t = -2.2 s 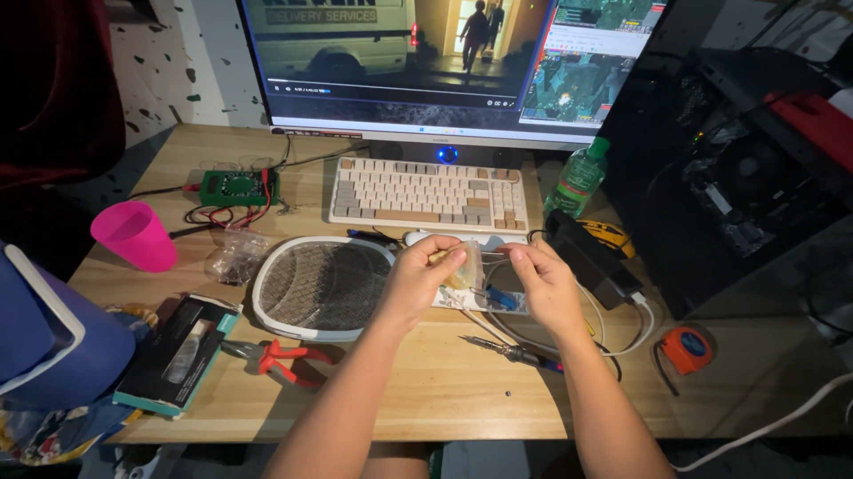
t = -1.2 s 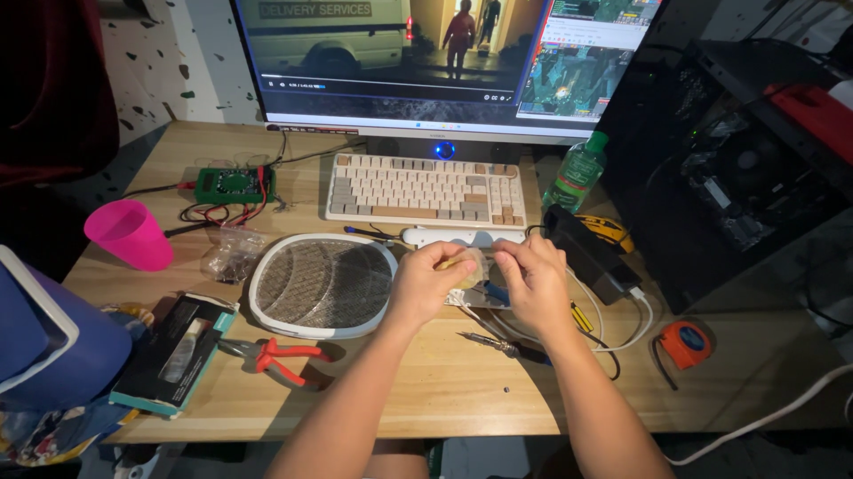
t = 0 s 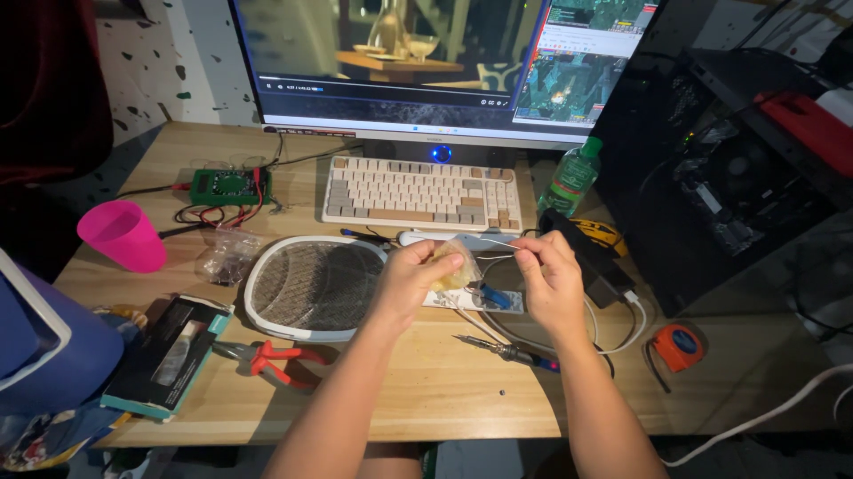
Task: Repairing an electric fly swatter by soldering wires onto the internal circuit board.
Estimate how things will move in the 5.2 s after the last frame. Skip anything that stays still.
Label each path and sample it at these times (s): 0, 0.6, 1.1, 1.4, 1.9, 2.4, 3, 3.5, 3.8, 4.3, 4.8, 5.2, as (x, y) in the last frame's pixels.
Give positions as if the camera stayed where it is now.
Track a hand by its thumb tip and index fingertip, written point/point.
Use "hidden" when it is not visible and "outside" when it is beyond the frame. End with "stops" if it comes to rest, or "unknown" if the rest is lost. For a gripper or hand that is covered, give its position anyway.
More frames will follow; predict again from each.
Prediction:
small clear plastic bag with yellow contents: (454, 266) (458, 270) (476, 271) (473, 278) (473, 283) (475, 285) (471, 286) (468, 282) (469, 284) (471, 287) (463, 288) (469, 283)
thin metal tweezers: (505, 245) (514, 239) (517, 246) (510, 253) (501, 264) (504, 266) (494, 263) stops
left hand: (457, 260)/(461, 254) (457, 260)/(458, 251) (466, 258)/(470, 256) (457, 249)/(473, 253) (472, 267)/(476, 264) (471, 265)/(477, 265) (468, 264)/(469, 265) (461, 259)/(460, 257) (467, 263)/(470, 261) (475, 269)/(475, 265) (465, 264)/(470, 262) (470, 265)/(465, 260)
right hand: (516, 251)/(514, 243) (515, 248)/(510, 245) (497, 256)/(499, 256) (492, 265)/(494, 261) (491, 272)/(490, 263) (496, 271)/(496, 268) (487, 275)/(482, 267) stops

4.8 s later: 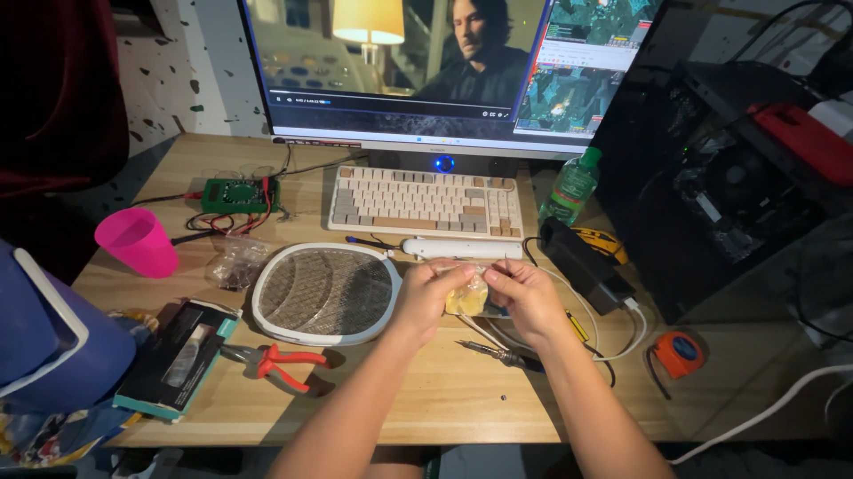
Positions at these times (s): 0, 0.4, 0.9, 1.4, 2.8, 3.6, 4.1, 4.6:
small clear plastic bag with yellow contents: (467, 294) (472, 289) (475, 291) (472, 286) (476, 280) (469, 271) stops
thin metal tweezers: (498, 269) (499, 270) (504, 269) (504, 289) (504, 276) (497, 272) stops
left hand: (468, 270)/(473, 269) (473, 271)/(469, 267) (475, 273)/(476, 270) (448, 253)/(471, 270) (470, 269)/(478, 270) (473, 274)/(476, 266) stops

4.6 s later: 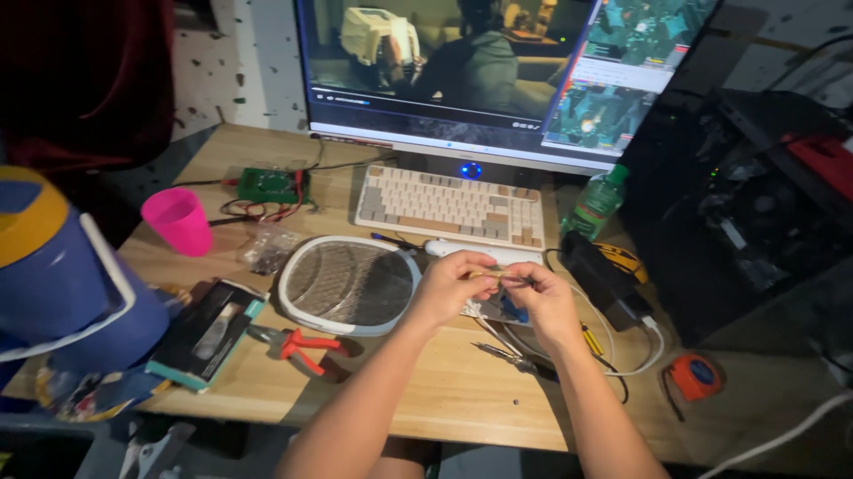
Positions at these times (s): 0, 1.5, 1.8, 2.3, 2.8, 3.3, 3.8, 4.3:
small clear plastic bag with yellow contents: (488, 274) (232, 248) (238, 242) stops
thin metal tweezers: (513, 281) (476, 296) (470, 294) (517, 262) (550, 262) (544, 274) (553, 266) (546, 269)
left hand: (490, 279)/(494, 265) (233, 230)/(229, 224) (230, 231)/(227, 228) (412, 243)/(409, 223) (438, 229)/(440, 212) (432, 233)/(436, 215) (422, 232)/(423, 215) (428, 231)/(431, 219)
right hand: (508, 284)/(506, 274) (465, 296)/(461, 290) (464, 295)/(461, 290) (515, 272)/(517, 259) (568, 270)/(565, 265) (557, 287)/(555, 275) (559, 281)/(559, 276) (551, 282)/(552, 274)

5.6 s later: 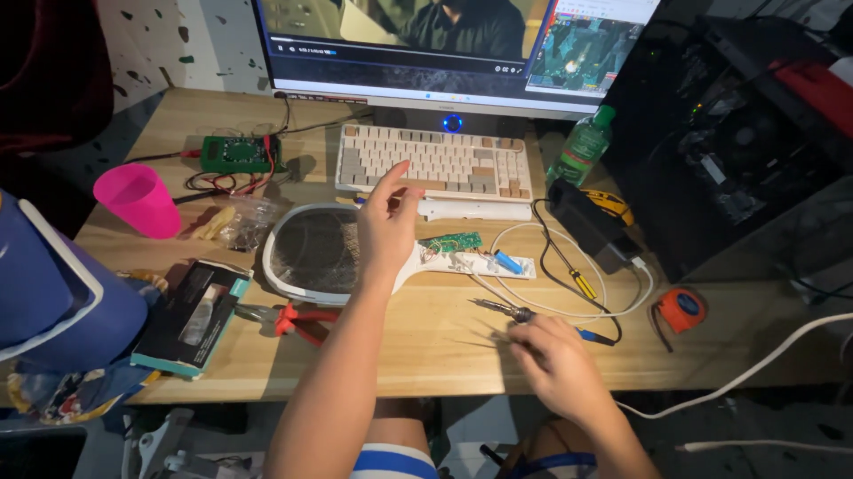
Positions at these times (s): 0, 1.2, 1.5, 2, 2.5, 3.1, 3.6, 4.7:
thin metal tweezers: (504, 338) (535, 340) (556, 302) (494, 302) (405, 319) (418, 363) (407, 366) (411, 370)
left hand: (417, 191)/(409, 162) (426, 195)/(425, 188) (432, 200)/(439, 188) (507, 324)/(509, 307) (413, 331)/(411, 305) (411, 372)/(419, 355) (405, 373)/(405, 359) (403, 373)/(406, 366)
right hand: (517, 352)/(513, 337) (551, 355)/(552, 344) (562, 322)/(563, 313) (508, 329)/(499, 318) (544, 346)/(547, 324) (552, 341)/(556, 325) (556, 340)/(561, 324) (549, 345)/(551, 327)

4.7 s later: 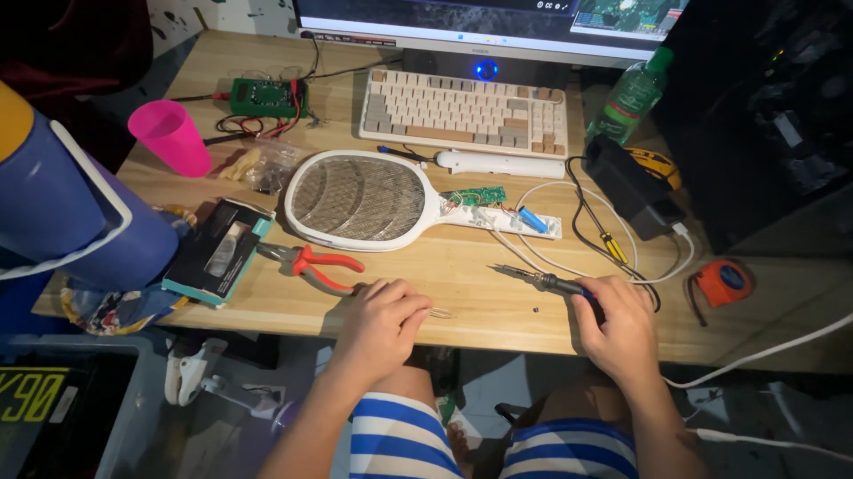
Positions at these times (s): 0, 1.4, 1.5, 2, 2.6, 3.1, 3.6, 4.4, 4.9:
thin metal tweezers: (432, 311) (474, 265) (472, 266) (473, 274) (475, 271) (476, 273) (476, 272) (472, 269) (453, 287)
left hand: (423, 313)/(427, 307) (471, 265)/(472, 261) (469, 262)/(470, 259) (466, 272)/(469, 268) (464, 275)/(470, 265) (466, 275)/(471, 267) (466, 275)/(472, 267) (464, 272)/(470, 262) (446, 289)/(452, 282)

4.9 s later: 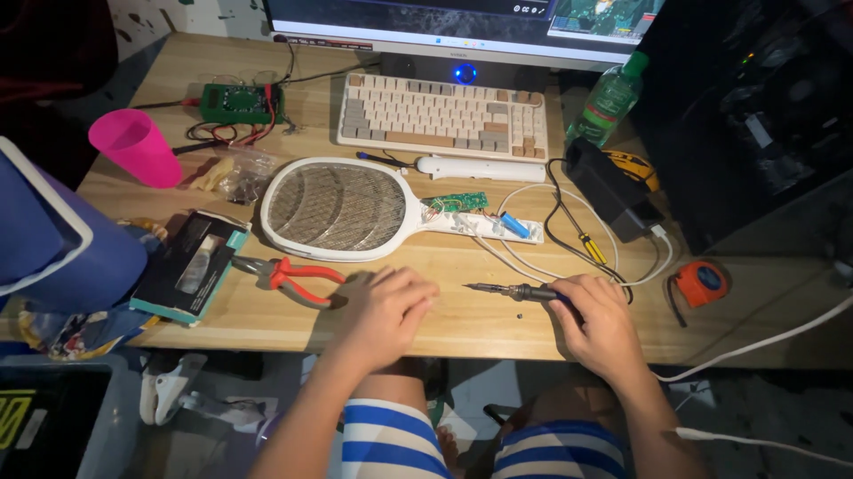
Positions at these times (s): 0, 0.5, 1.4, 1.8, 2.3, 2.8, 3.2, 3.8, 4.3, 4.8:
thin metal tweezers: (435, 295) (444, 322) (447, 326) (448, 326) (448, 324) (445, 322) (447, 325) (447, 324) (445, 317) (461, 284)
left hand: (427, 298)/(433, 290) (434, 325)/(438, 314) (437, 339)/(440, 323) (436, 338)/(438, 326) (435, 338)/(437, 327) (435, 330)/(436, 321) (438, 335)/(439, 327) (433, 335)/(436, 329) (434, 326)/(435, 320) (452, 287)/(455, 280)

